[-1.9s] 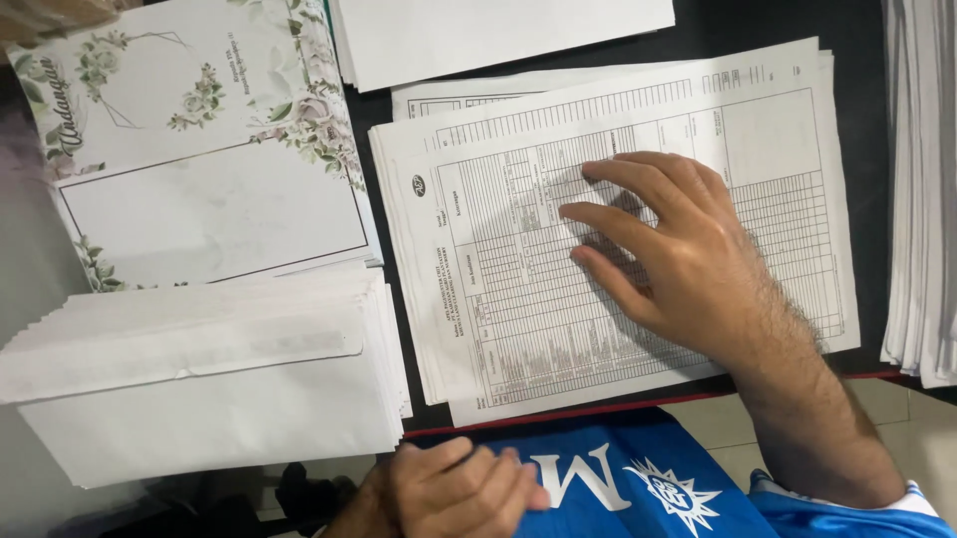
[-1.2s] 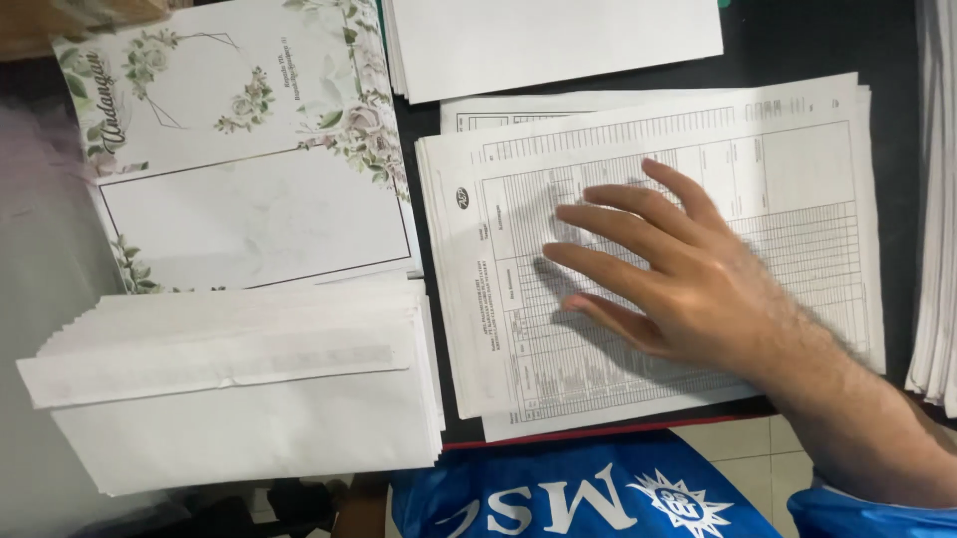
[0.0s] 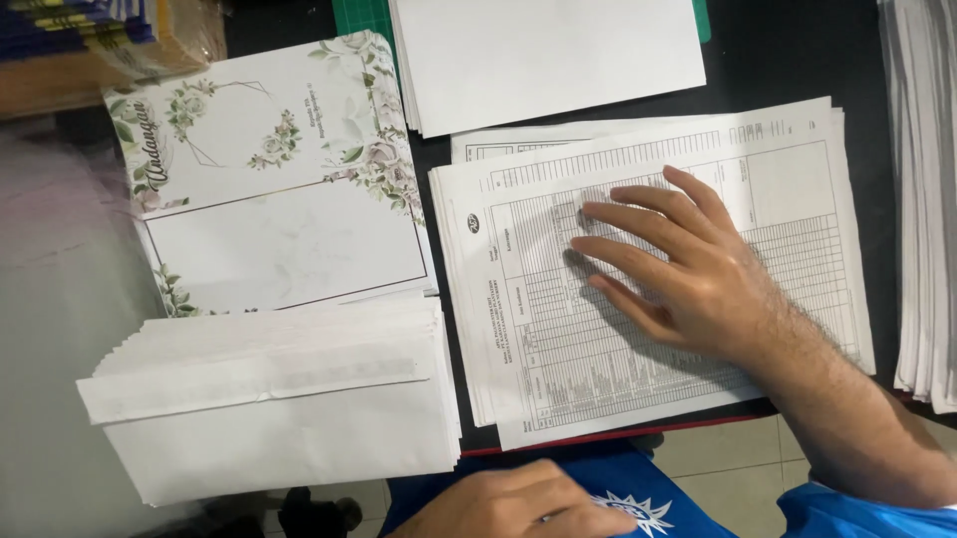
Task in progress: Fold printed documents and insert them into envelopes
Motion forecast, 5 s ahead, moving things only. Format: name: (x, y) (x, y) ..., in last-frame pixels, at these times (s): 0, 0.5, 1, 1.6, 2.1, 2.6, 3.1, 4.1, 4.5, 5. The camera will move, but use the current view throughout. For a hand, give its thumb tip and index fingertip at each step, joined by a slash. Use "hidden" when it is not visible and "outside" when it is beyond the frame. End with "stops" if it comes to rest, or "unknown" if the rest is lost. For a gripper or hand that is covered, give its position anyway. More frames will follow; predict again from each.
printed form sheet: (665, 281) (665, 281) (665, 281) (653, 287) (655, 286) (659, 296) (662, 311) (704, 231) (646, 271) (636, 275)
left hand: outside/(624, 517) (523, 429)/(581, 360) (531, 414)/(565, 321) (558, 420)/(556, 315) (540, 441)/(558, 322) (551, 408)/(557, 319) (542, 419)/(573, 379) (505, 350)/(433, 276) (545, 340)/(488, 265) (633, 354)/(513, 264)
right hand: (588, 280)/(580, 247) (587, 285)/(578, 244) (594, 290)/(583, 247) (594, 406)/(548, 269) (603, 433)/(549, 271) (658, 446)/(601, 273) (705, 451)/(668, 276) unknown

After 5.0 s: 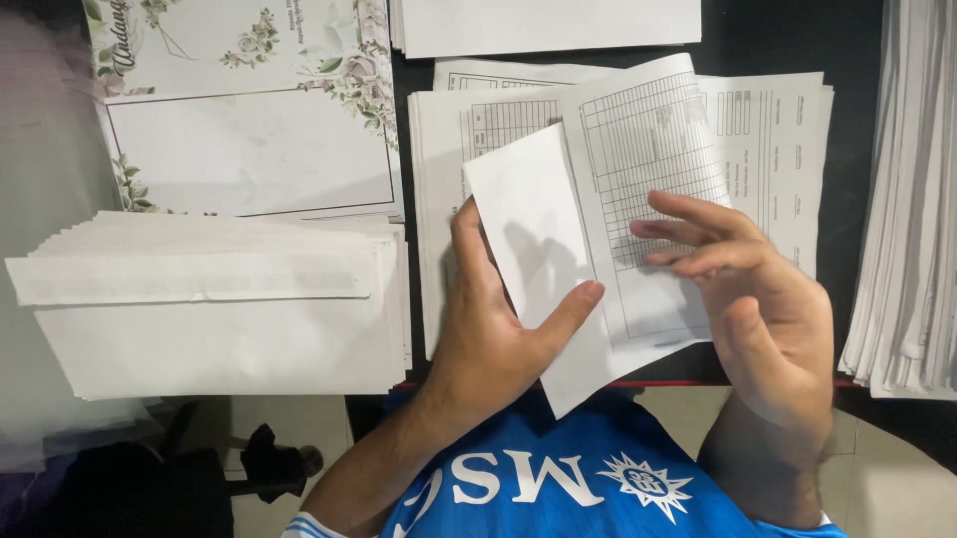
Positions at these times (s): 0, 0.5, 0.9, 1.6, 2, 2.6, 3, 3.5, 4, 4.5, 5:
printed form sheet: (613, 224) (651, 226) (649, 234) (596, 241) (650, 311) (608, 348) (609, 351) (609, 349) (607, 342) stops
left hand: (596, 292)/(489, 192) (555, 264)/(502, 191) (550, 254)/(511, 185) (566, 275)/(524, 198) (590, 345)/(586, 240) (585, 315)/(573, 215) (574, 296)/(567, 212) (575, 293)/(566, 203) (570, 291)/(559, 199) stops
right hand: (735, 295)/(681, 269) (780, 215)/(823, 173) (769, 286)/(790, 192) (641, 360)/(642, 258) (695, 250)/(686, 126) (589, 241)/(582, 232) (590, 243)/(582, 223) (588, 243)/(579, 225) (582, 241)/(570, 218) stops

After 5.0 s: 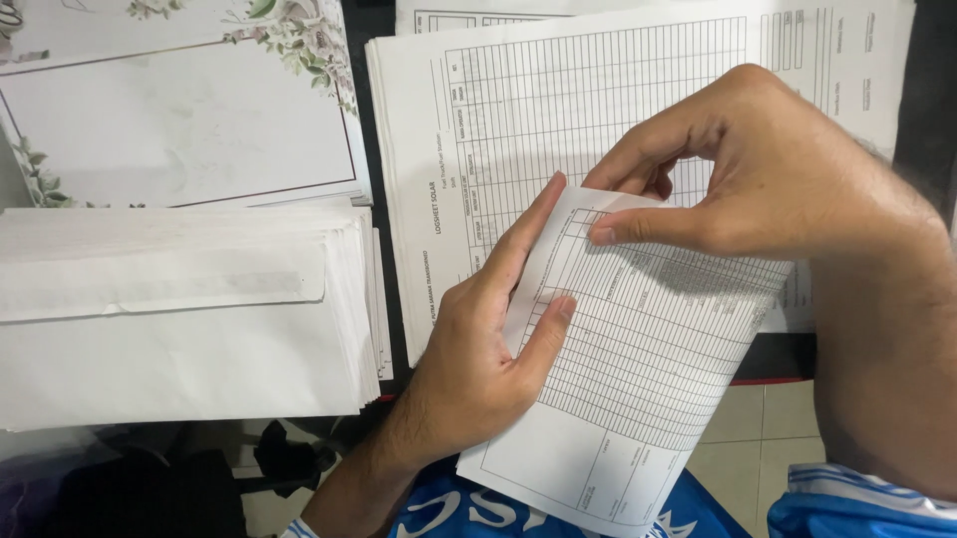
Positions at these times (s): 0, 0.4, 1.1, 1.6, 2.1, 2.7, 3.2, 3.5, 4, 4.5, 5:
printed form sheet: (625, 359) (620, 368) (626, 354) (647, 345) (643, 326) (636, 300) (628, 295) (621, 300) (653, 268) (719, 212) (688, 196)
left hand: (574, 303)/(554, 184) (574, 307)/(550, 184) (548, 300)/(537, 212) (554, 314)/(546, 191) (558, 253)/(573, 169) (545, 234)/(564, 150) (538, 233)/(554, 147) (537, 240)/(554, 148) (544, 269)/(534, 160) (465, 260)/(454, 173) (448, 245)/(433, 154)
right hand: (592, 245)/(577, 204) (590, 250)/(575, 203) (605, 231)/(592, 187) (623, 219)/(608, 176) (640, 202)/(619, 157) (625, 201)/(614, 152) (618, 201)/(609, 152) (618, 193)/(603, 153) (671, 129)/(672, 115) outside/(835, 69) outside/(869, 44)

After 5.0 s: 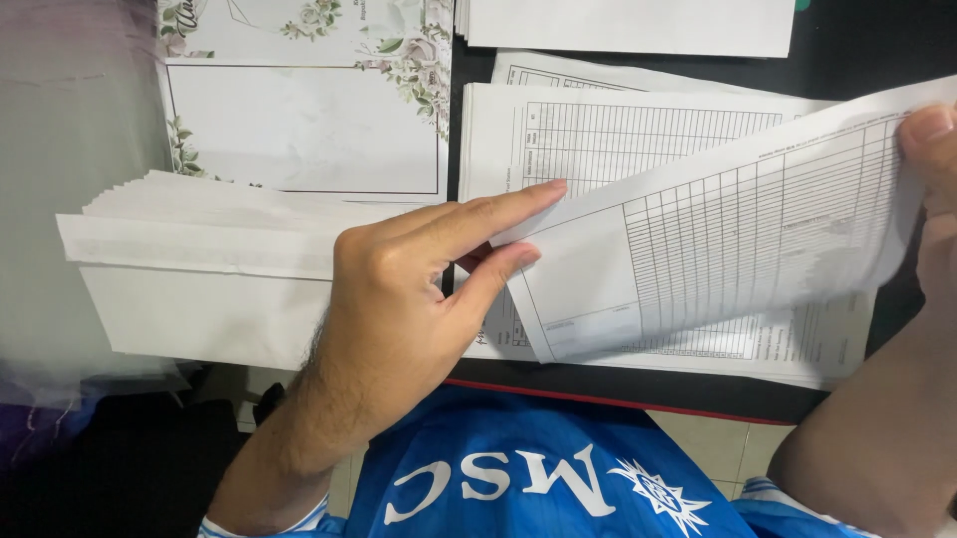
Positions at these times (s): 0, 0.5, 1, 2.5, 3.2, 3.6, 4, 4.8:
printed form sheet: (718, 247) (661, 266) (631, 260) (618, 256) (613, 253) (619, 252) (616, 256) (608, 255)
left hand: (536, 255)/(549, 191) (510, 229)/(550, 180) (479, 189)/(544, 161) (533, 340)/(606, 209) (519, 370)/(610, 211) (517, 374)/(605, 210) (509, 378)/(606, 209) (506, 359)/(561, 176)
right hand: (911, 108)/(887, 145) (809, 195)/(822, 183) (775, 207)/(724, 179) (572, 340)/(642, 168) (525, 354)/(644, 163) (565, 352)/(645, 171) (652, 358)/(691, 174) (717, 367)/(722, 169)

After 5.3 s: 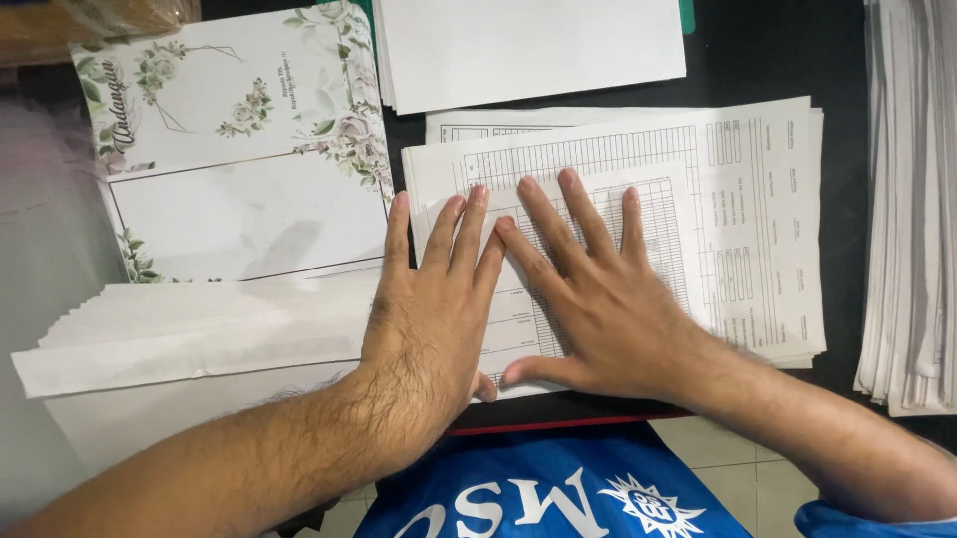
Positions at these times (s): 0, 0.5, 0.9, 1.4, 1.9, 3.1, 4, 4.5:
printed form sheet: (565, 281) (567, 281) (568, 280) (562, 286) (566, 280) (575, 277) (596, 268) (586, 257)
left hand: (497, 394)/(501, 223) (495, 399)/(509, 217) (490, 407)/(509, 220) (479, 416)/(507, 221) (482, 401)/(506, 219) (478, 415)/(510, 220) (575, 211)/(566, 128) (535, 247)/(530, 164)
right hand: (503, 385)/(500, 220) (552, 387)/(541, 232) (638, 371)/(630, 216) (701, 365)/(659, 216) (490, 357)/(499, 246) (680, 324)/(693, 224) (627, 307)/(649, 172) (623, 292)/(651, 169)

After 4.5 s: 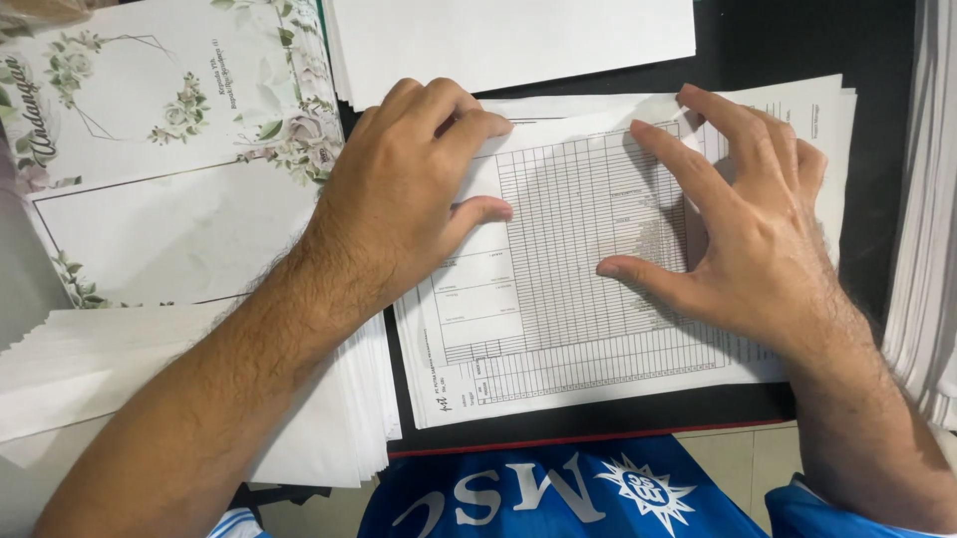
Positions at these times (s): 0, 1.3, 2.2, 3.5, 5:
printed form sheet: (565, 236) (568, 148) (571, 163) (566, 157) (561, 159)
left hand: (509, 224)/(499, 128) (535, 310)/(571, 208) (568, 260)/(565, 247) (555, 269)/(562, 257) (540, 275)/(559, 261)
right hand: (607, 276)/(641, 131) (699, 216)/(714, 202) (652, 282)/(652, 196) (663, 289)/(651, 182) (662, 292)/(646, 181)

